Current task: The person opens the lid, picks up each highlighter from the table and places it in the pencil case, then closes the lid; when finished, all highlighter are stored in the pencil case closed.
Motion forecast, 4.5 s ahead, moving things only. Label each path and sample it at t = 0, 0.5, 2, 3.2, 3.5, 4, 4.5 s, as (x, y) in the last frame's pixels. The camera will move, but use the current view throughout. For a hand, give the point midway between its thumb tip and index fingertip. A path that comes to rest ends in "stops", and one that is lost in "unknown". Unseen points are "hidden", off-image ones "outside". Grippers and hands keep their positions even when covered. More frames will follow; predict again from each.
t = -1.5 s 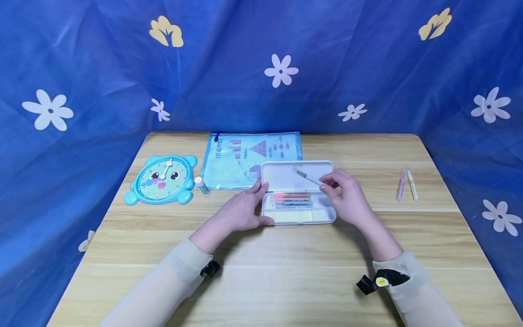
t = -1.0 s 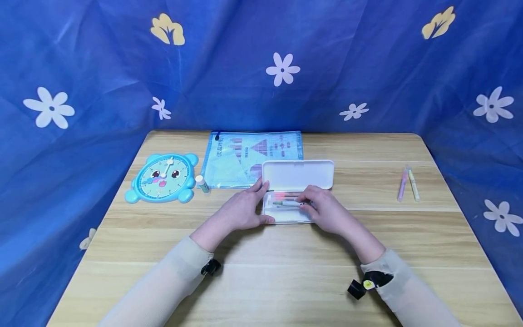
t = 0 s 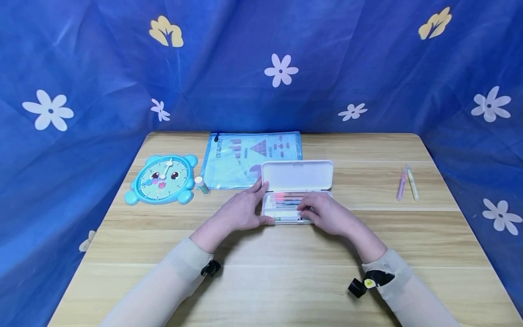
pink highlighter: (402, 184) (402, 184) (402, 184) (372, 164) (355, 166) (323, 173) (298, 191)
right hand: (286, 214) (306, 195) (386, 192) (366, 175) (352, 176) (322, 181) (297, 195)

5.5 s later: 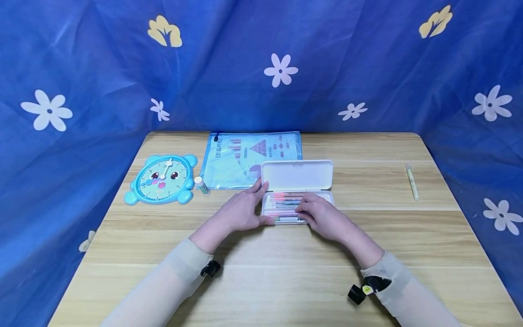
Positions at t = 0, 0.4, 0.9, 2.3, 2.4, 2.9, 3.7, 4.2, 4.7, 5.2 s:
yellow highlighter: (412, 183) (412, 183) (412, 183) (412, 182) (413, 183) (404, 179) (374, 162) (347, 166) (319, 179) (294, 199)
right hand: (284, 216) (285, 216) (299, 200) (398, 187) (399, 190) (398, 187) (370, 168) (342, 171) (314, 183) (288, 201)

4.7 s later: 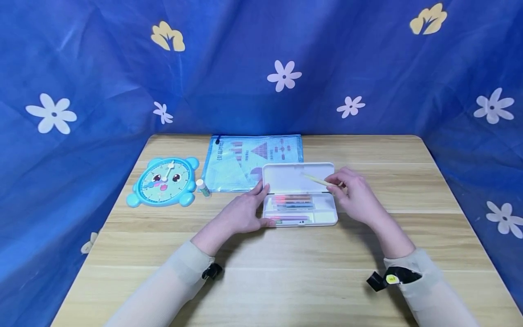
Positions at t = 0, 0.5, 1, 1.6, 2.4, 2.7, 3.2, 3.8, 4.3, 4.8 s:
yellow highlighter: (320, 181) (295, 201) (287, 213) stops
right hand: (314, 185) (289, 203) (281, 213) (281, 216) (311, 177) (323, 165) (318, 170) (317, 172) (319, 177) (321, 185)

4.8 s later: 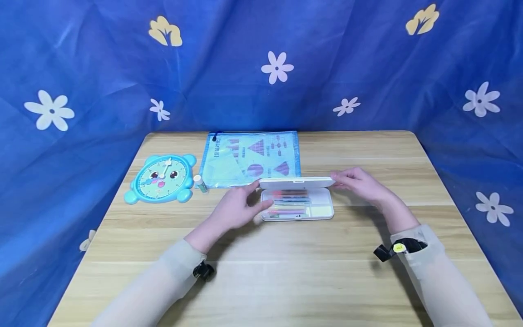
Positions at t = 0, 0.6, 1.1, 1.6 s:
right hand: (317, 179) (315, 185) (313, 195) unknown

